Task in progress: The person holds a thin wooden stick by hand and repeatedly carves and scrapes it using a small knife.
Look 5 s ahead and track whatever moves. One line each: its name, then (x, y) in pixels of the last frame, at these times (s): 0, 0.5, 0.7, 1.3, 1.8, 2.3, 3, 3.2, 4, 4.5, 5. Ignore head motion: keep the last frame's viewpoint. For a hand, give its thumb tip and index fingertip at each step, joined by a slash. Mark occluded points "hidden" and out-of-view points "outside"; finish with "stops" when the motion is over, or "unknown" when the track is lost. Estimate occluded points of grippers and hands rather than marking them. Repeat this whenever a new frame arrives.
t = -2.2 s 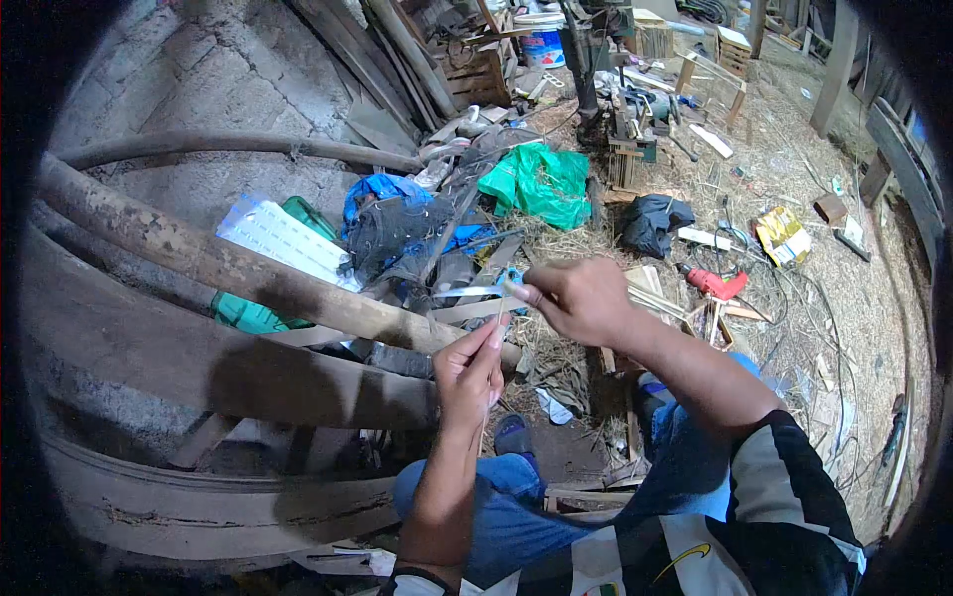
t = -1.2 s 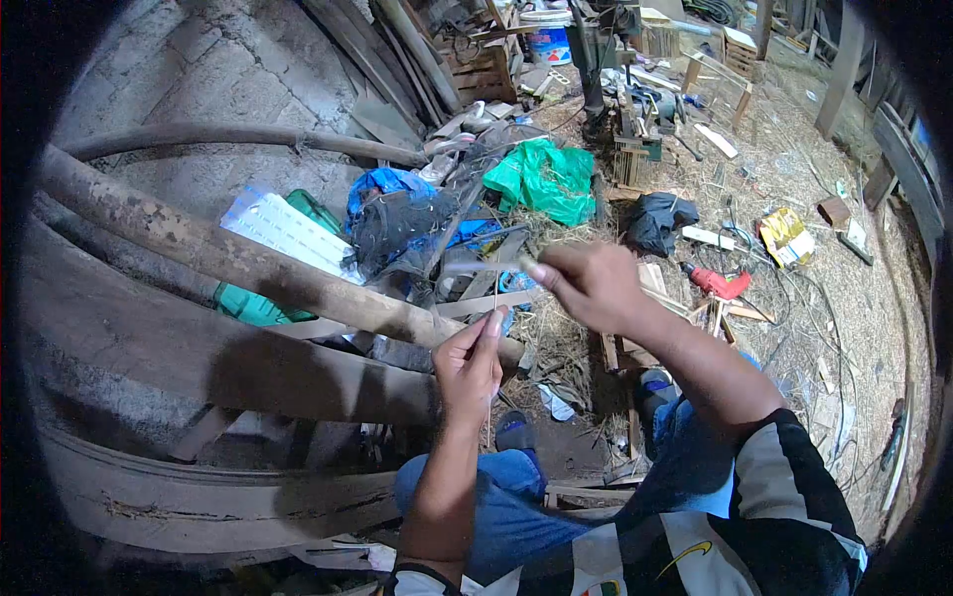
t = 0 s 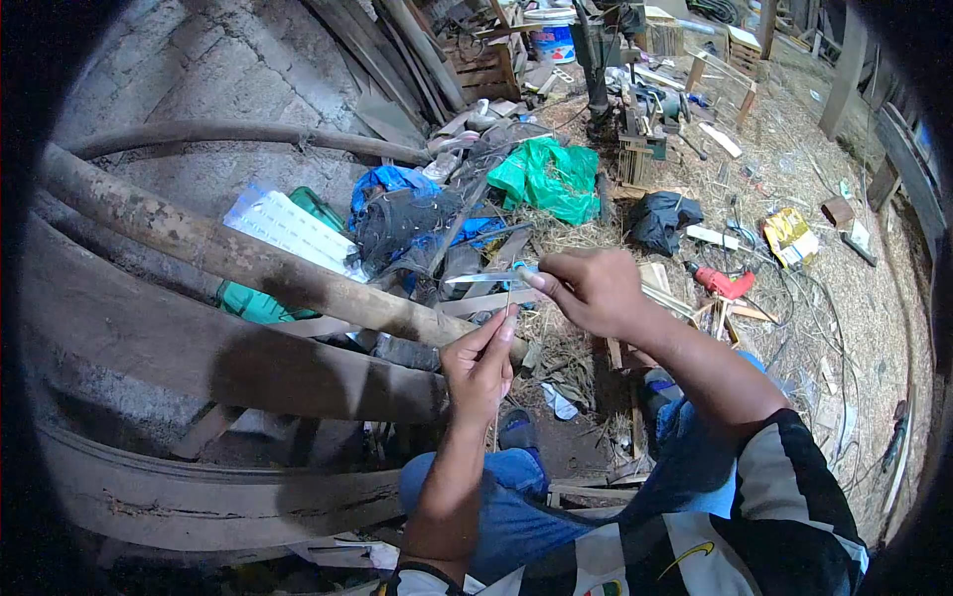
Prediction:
small knife: (502, 277) (523, 239) (509, 261) (510, 259) (499, 283) (520, 251) (488, 315) (495, 294) (515, 262) (495, 299) (494, 305)
right hand: (537, 282)/(553, 280) (550, 254)/(560, 251) (542, 270)/(554, 268) (544, 263)/(555, 264) (534, 289)/(547, 285) (545, 257)/(555, 260) (525, 318)/(538, 306) (531, 299)/(544, 289) (542, 269)/(560, 272) (528, 307)/(547, 299) (527, 309)/(540, 301)

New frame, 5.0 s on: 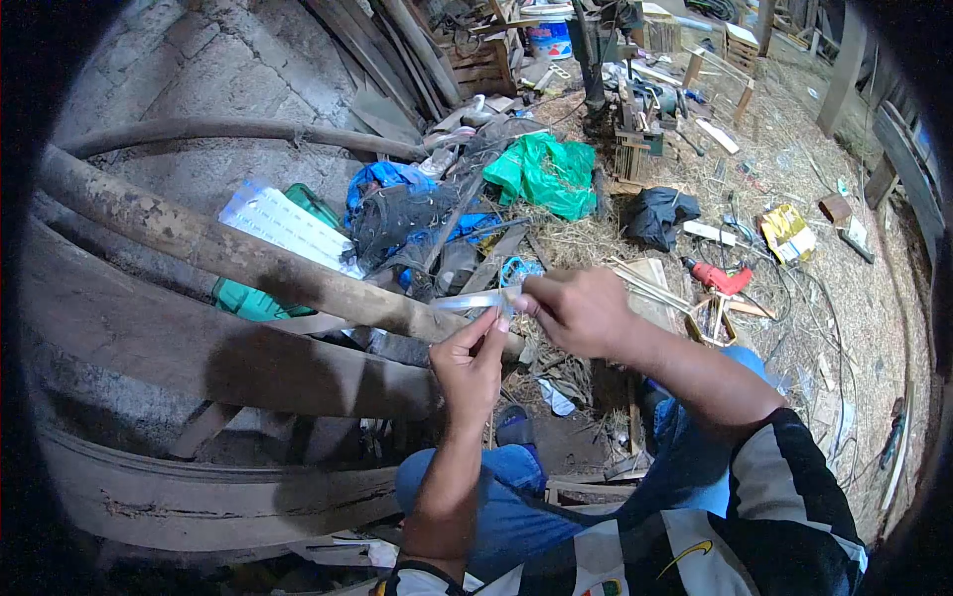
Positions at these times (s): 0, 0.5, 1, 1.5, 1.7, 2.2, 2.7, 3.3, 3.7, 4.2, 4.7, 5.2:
small knife: (490, 299) (490, 296) (526, 223) (541, 202) (514, 255) (517, 244) (528, 231) (536, 247) (567, 332) (580, 365) (551, 390) (490, 419)
thin wooden stick: (497, 331) (500, 331) (505, 329) (524, 317) (508, 305) (503, 305) (510, 309) (504, 329) (557, 375) (579, 422) (556, 437) (496, 470)
left hand: (503, 321)/(496, 305) (504, 322)/(495, 305) (509, 322)/(505, 307) (523, 330)/(528, 311) (507, 321)/(508, 303) (503, 327)/(501, 304) (507, 324)/(505, 302) (500, 326)/(510, 307) (555, 381)/(567, 358) (581, 412)/(590, 387) (559, 430)/(569, 404) (494, 467)/(510, 443)
right hand: (524, 304)/(537, 295) (527, 290)/(544, 289) (548, 246)/(560, 250) (543, 235)/(550, 255) (536, 272)/(546, 270) (545, 254)/(555, 254) (552, 241)/(571, 248) (545, 272)/(561, 273) (594, 349)/(604, 338) (604, 383)/(612, 366) (583, 400)/(595, 382) (528, 438)/(539, 419)

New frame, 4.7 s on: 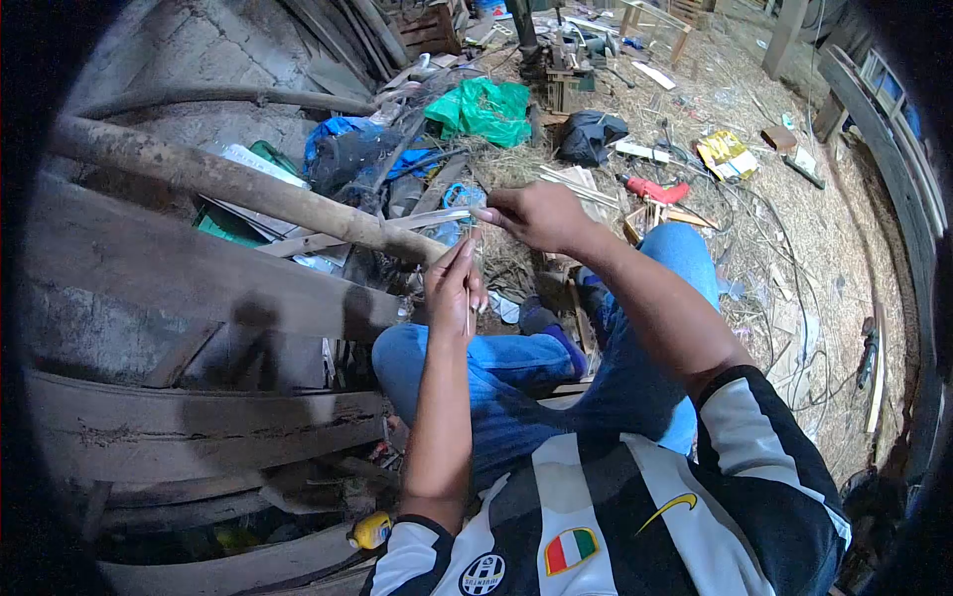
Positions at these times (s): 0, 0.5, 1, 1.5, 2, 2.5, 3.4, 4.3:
small knife: (459, 215) (408, 241) (342, 219) (372, 162) (395, 143) (406, 136) (419, 110) (419, 137)
thin wooden stick: (469, 259) (417, 293) (378, 273) (370, 205) (403, 152) (422, 139) (419, 147) (428, 143)
left hand: (468, 246)/(478, 230) (413, 284)/(428, 266) (374, 273)/(386, 256) (366, 209)/(377, 196) (401, 161)/(408, 151) (423, 148)/(429, 145) (421, 156)/(422, 145) (427, 156)/(428, 146)
right hand: (486, 217)/(499, 211) (439, 251)/(450, 240) (363, 221)/(383, 208) (392, 158)/(410, 155) (424, 136)/(439, 130) (440, 130)/(456, 122) (442, 111)/(460, 112) (446, 131)/(467, 133)

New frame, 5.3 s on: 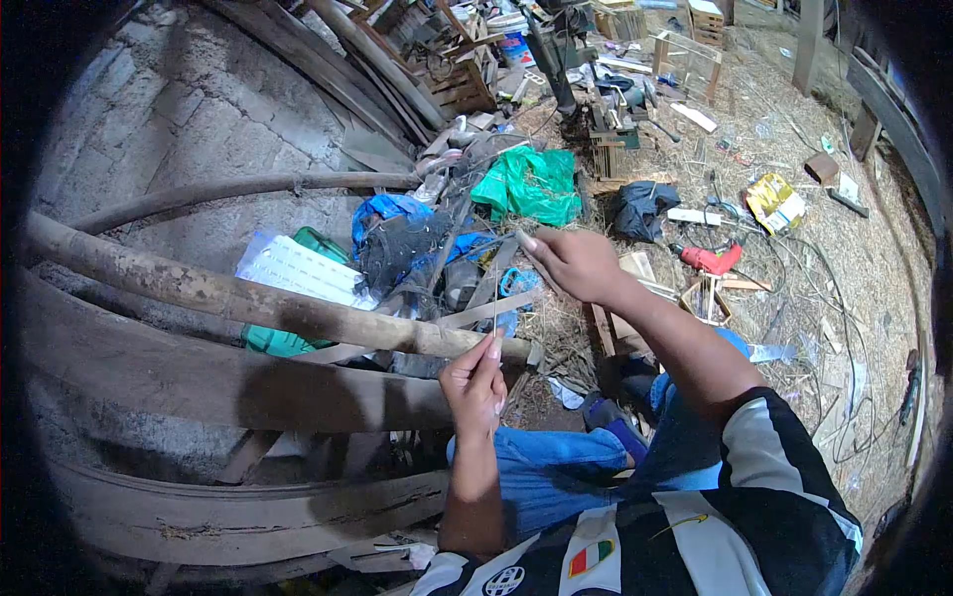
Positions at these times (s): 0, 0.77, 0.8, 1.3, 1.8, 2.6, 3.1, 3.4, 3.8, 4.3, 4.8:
small knife: (505, 238) (477, 284) (474, 292) (473, 329) (478, 304) (497, 244) (508, 231) (477, 308) (476, 328) (482, 309) (497, 261)
thin wooden stick: (496, 328) (489, 340) (486, 340) (479, 338) (484, 336) (500, 340) (513, 335) (490, 329) (489, 327) (490, 330) (495, 334)
left hand: (493, 346)/(494, 330) (484, 342)/(489, 321) (481, 343)/(487, 321) (474, 344)/(476, 323) (480, 345)/(481, 321) (495, 345)/(500, 323) (511, 342)/(515, 324) (484, 339)/(491, 319) (481, 339)/(491, 321) (476, 339)/(495, 323) (482, 343)/(504, 324)
right hand: (524, 244)/(540, 255) (510, 290)/(518, 285) (509, 297)/(517, 290) (513, 320)/(524, 306) (515, 291)/(526, 286) (520, 250)/(528, 266) (525, 250)/(530, 261) (512, 309)/(524, 296) (512, 324)/(517, 307) (515, 304)/(525, 295) (525, 269)/(534, 266)

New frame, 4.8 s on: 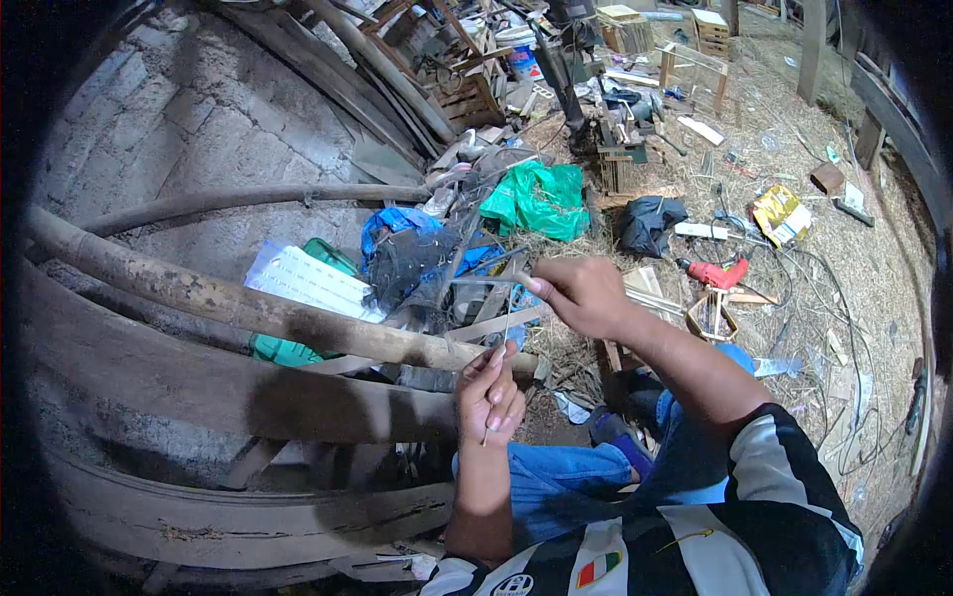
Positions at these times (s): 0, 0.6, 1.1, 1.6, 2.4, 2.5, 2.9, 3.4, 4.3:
small knife: (505, 279) (485, 338) (495, 299) (493, 303) (526, 246) (524, 247) (489, 323) (522, 273) (573, 219)
thin wooden stick: (502, 350) (490, 348) (496, 346) (495, 349) (506, 352) (506, 351) (424, 325) (430, 338) (509, 317)
left hand: (489, 359)/(511, 341) (488, 356)/(496, 343) (493, 359)/(501, 344) (488, 356)/(502, 343) (497, 361)/(513, 350) (497, 361)/(513, 351) (441, 335)/(442, 329) (387, 349)/(404, 343) (466, 365)/(469, 369)
right hand: (533, 287)/(541, 284) (517, 337)/(529, 326) (525, 304)/(542, 299) (526, 306)/(538, 300) (544, 248)/(556, 253) (541, 251)/(550, 261) (493, 353)/(506, 365) (509, 312)/(522, 324) (540, 245)/(553, 271)

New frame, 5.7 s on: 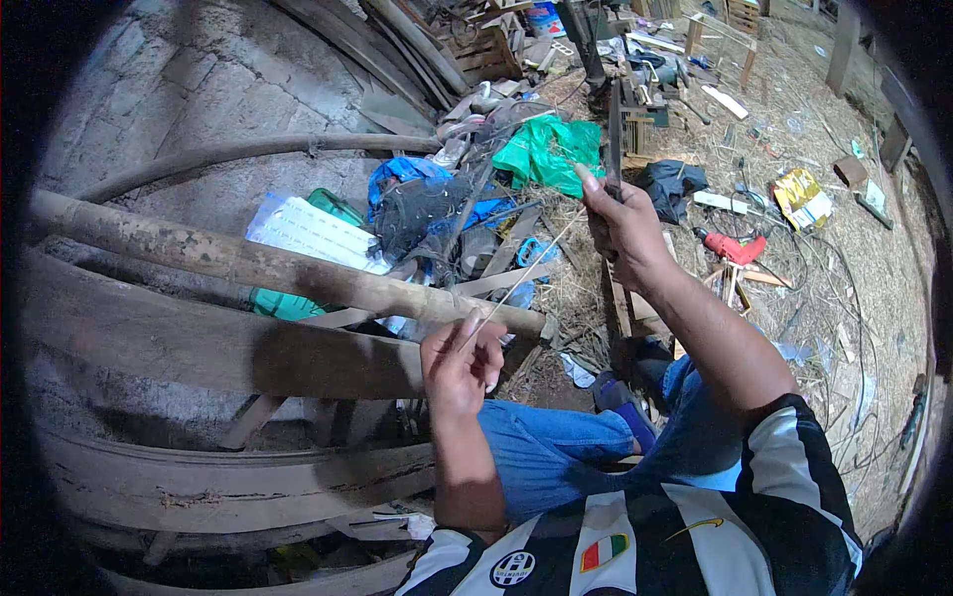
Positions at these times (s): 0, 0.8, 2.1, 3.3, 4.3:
small knife: (615, 156) (503, 268) (522, 208) (526, 234) (515, 258)
thin wooden stick: (521, 279) (502, 275) (528, 286) (517, 282) (517, 278)
left hand: (463, 318)/(495, 329) (498, 314)/(517, 316) (506, 327)/(529, 337) (515, 312)/(529, 323) (514, 298)/(526, 302)
right hand: (582, 177)/(590, 202) (541, 264)/(557, 258) (544, 227)/(526, 219) (546, 239)/(558, 238) (548, 252)/(551, 242)

